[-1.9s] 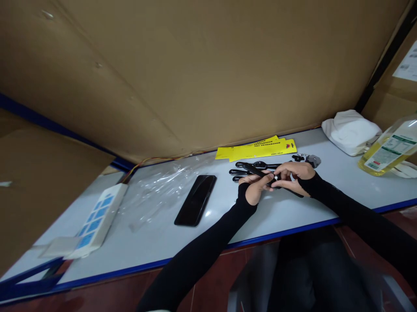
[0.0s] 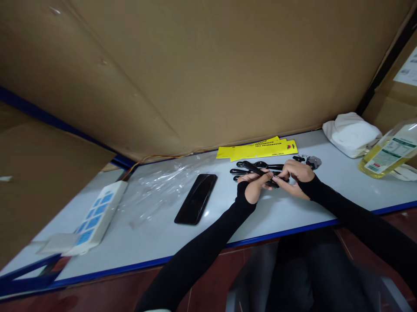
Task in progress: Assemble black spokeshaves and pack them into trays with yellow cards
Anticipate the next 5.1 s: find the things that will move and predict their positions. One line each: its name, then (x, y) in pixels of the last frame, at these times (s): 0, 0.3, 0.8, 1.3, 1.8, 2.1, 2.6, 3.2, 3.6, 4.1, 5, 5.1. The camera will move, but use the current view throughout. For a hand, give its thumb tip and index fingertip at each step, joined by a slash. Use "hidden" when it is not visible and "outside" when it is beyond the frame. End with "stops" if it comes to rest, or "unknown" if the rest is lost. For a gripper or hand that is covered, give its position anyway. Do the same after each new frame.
right hand: (274, 178)/(283, 181) (276, 177)/(284, 182) (274, 174)/(281, 180) (272, 173)/(281, 178) (274, 170)/(276, 181) (273, 173)/(277, 177) (274, 174)/(277, 180) (272, 177)/(275, 175) (277, 173)/(273, 179) (275, 179)/(273, 179) (275, 178)/(271, 184) (275, 178)/(273, 184)

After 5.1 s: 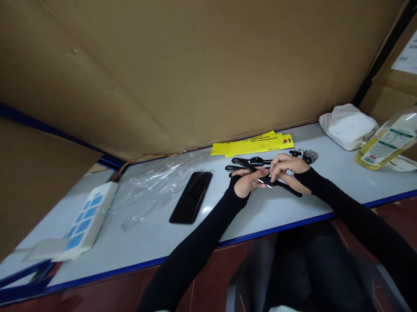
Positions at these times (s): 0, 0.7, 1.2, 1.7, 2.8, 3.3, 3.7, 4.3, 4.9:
right hand: (271, 173)/(269, 180) (271, 165)/(272, 166) (268, 170)/(268, 171) (268, 171)/(269, 172) (271, 174)/(272, 176) (265, 180)/(273, 175) (263, 174)/(279, 175) (270, 170)/(280, 178) (268, 176)/(283, 183)

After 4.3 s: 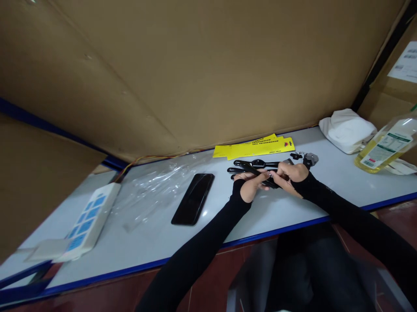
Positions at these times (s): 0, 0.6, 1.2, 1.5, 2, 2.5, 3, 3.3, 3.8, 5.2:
left hand: (272, 174)/(267, 172) (276, 175)/(269, 173) (273, 173)/(267, 172) (275, 175)/(269, 174) (272, 174)/(268, 174) (275, 178)/(273, 178) (274, 178)/(272, 177) (272, 175)/(268, 174) (271, 174)/(267, 174) (269, 170)/(265, 169)
right hand: (271, 172)/(281, 180) (269, 178)/(285, 185) (271, 179)/(277, 177) (268, 176)/(282, 180) (273, 179)/(272, 179) (275, 178)/(269, 183) (271, 177)/(274, 176) (270, 176)/(272, 172) (270, 178)/(276, 180) (266, 172)/(277, 179)

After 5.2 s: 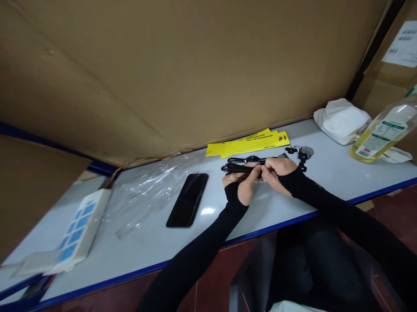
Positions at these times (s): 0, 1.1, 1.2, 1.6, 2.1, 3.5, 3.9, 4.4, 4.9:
black spokeshave: (259, 172) (255, 169) (253, 167) (256, 170) (258, 171) (256, 168) (258, 167) (255, 170) (256, 165)
left hand: (263, 166)/(259, 166) (258, 162)/(252, 162) (256, 161)/(251, 162) (256, 162)/(251, 163) (258, 164)/(255, 164) (247, 153)/(251, 160) (246, 156)/(251, 159) (253, 161)/(252, 158) (255, 158)/(252, 158)
right hand: (261, 168)/(272, 175) (255, 165)/(263, 172) (252, 163)/(263, 176) (256, 169)/(256, 165) (259, 170)/(259, 166) (251, 164)/(257, 161) (251, 161)/(259, 159) (251, 167)/(255, 159) (255, 160)/(258, 155)

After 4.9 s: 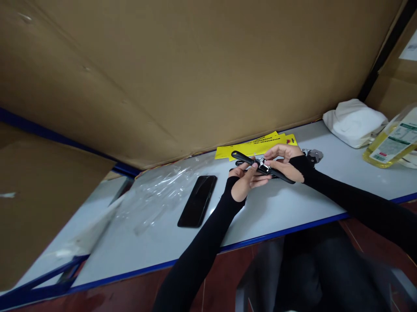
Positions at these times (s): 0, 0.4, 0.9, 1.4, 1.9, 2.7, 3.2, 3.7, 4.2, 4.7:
black spokeshave: (263, 168) (263, 169) (263, 170) (262, 169) (264, 172) (266, 177) (267, 176) (266, 175) (267, 178) (268, 178)
left hand: (262, 161)/(259, 161) (264, 160)/(258, 167) (266, 162)/(259, 166) (266, 164)/(257, 166) (267, 165)/(260, 168) (271, 168)/(261, 169) stops
right hand: (263, 163)/(265, 158) (263, 164)/(267, 159) (265, 167)/(260, 162) (262, 169)/(266, 169) (266, 172)/(270, 172) (268, 176)/(264, 169) (271, 173)/(268, 176) (267, 176)/(264, 172) (267, 173)/(266, 178) (271, 167)/(271, 167)

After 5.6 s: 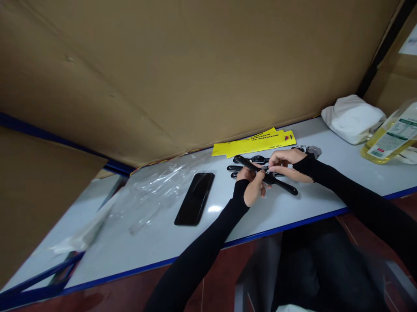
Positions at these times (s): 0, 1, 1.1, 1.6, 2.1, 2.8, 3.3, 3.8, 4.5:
right hand: (269, 169)/(272, 170) (270, 170)/(274, 176) (270, 170)/(273, 176) (269, 176)/(268, 173) (270, 178)/(268, 176) (268, 178)/(270, 173) (264, 175)/(276, 173) stops

